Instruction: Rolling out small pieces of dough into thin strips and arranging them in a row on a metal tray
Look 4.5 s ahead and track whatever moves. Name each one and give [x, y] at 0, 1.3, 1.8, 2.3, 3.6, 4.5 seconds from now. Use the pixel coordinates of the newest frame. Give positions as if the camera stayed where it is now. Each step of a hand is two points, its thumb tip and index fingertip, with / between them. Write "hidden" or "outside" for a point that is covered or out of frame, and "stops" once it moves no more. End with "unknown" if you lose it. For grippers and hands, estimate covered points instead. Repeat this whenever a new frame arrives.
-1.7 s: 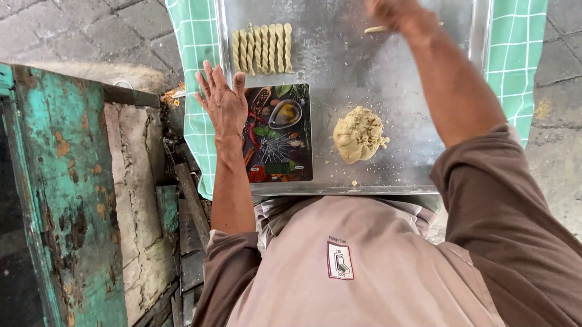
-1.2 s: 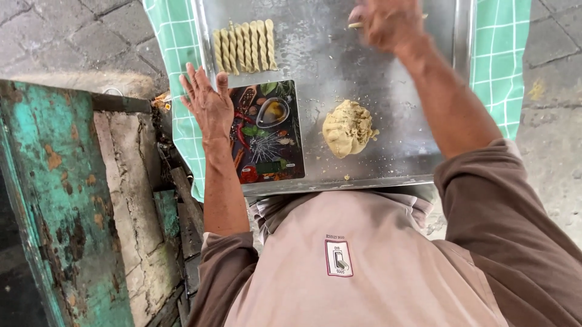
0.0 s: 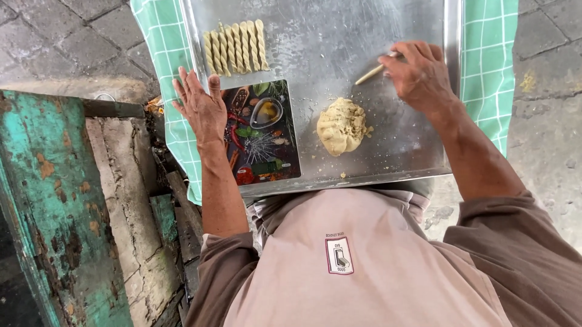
thin dough strip: [378, 69] [372, 56] [360, 41] [358, 52] [355, 51] [354, 60]
left hand: [216, 81]/[190, 68] [336, 69]/[339, 65] [353, 66]/[347, 38] [340, 83]/[341, 53] [336, 80]/[342, 47] [244, 104]/[242, 88]
right hand: [387, 68]/[385, 60] [396, 51]/[395, 54] [356, 64]/[363, 32] [356, 92]/[366, 52] [365, 82]/[371, 47] [394, 54]/[385, 56]

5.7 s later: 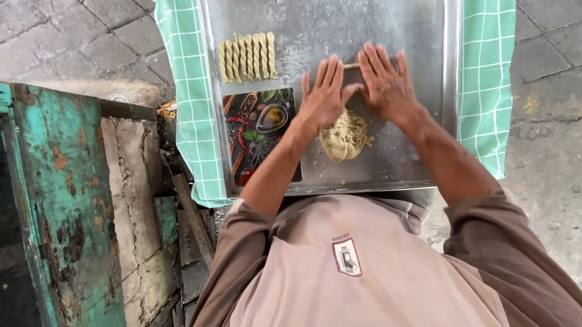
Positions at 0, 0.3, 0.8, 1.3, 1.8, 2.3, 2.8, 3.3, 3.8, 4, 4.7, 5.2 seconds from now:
thin dough strip: [352, 65] [352, 61] [353, 68] [356, 72] [356, 69] [358, 65] [358, 64] [358, 78] [356, 61] [355, 57] [352, 66] [349, 72]
left hand: [354, 82]/[338, 59] [348, 80]/[337, 55] [350, 87]/[337, 63] [342, 97]/[340, 71] [331, 95]/[346, 68] [318, 92]/[339, 65] [347, 85]/[348, 58] [323, 78]/[323, 78] [346, 77]/[347, 52] [346, 75]/[348, 48] [325, 81]/[330, 52] [316, 88]/[316, 82]
right hand: [353, 84]/[360, 51] [353, 80]/[364, 42] [355, 93]/[363, 59] [358, 102]/[366, 70] [350, 104]/[360, 69] [365, 94]/[380, 61] [356, 85]/[364, 51] [387, 67]/[389, 69] [351, 82]/[359, 52] [352, 77]/[359, 43] [365, 90]/[376, 55] [373, 77]/[372, 74]

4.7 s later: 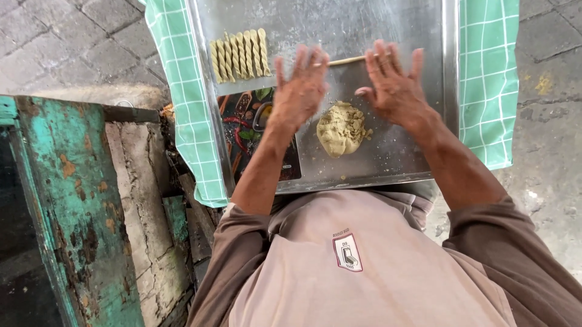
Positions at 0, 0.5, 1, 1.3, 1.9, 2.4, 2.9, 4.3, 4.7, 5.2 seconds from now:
thin dough strip: [346, 61] [343, 68] [347, 66] [354, 65] [346, 74] [341, 81] [337, 92] [327, 107] [326, 105] [308, 107]
left hand: [318, 78]/[323, 47] [311, 84]/[310, 78] [317, 77]/[314, 77] [334, 128]/[334, 129] [325, 86]/[328, 61] [327, 93]/[345, 86] [325, 100]/[334, 92] [315, 110]/[318, 100] [311, 110]/[314, 102] [296, 112]/[297, 107]
right hand: [359, 86]/[370, 48] [367, 71]/[366, 68] [323, 68]/[328, 71] [361, 55]/[357, 53] [346, 73]/[345, 68] [346, 68]/[341, 75] [343, 83]/[337, 87] [338, 100]/[337, 97] [334, 107]/[335, 96] [314, 104]/[317, 101]

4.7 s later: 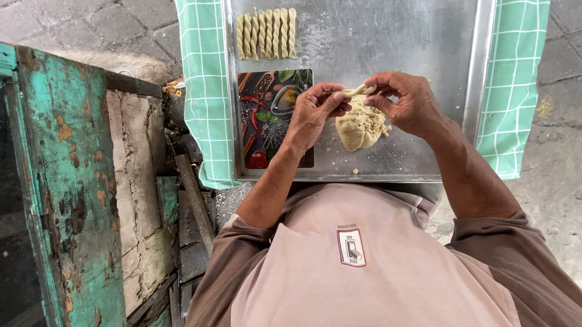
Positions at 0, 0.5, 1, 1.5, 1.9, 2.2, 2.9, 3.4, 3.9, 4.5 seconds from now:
thin dough strip: [357, 91] [339, 90] [328, 78] [317, 60] [312, 44] [308, 29] [298, 28] stops
left hand: [341, 94]/[343, 87] [326, 94]/[326, 89] [312, 90]/[311, 79] [304, 76]/[303, 66] [304, 65]/[303, 59] [305, 54]/[303, 50] [297, 56]/[297, 55] [298, 58]/[295, 47] [299, 60]/[296, 53] [289, 64]/[294, 57]
right hand: [366, 93]/[369, 81] [346, 88]/[350, 84] [340, 79]/[337, 71] [331, 50]/[326, 47] [322, 28]/[322, 36] [312, 12]/[313, 17] [299, 7]/[301, 12] [298, 9]/[301, 12] [297, 12]/[303, 11] [303, 0]/[302, 4]

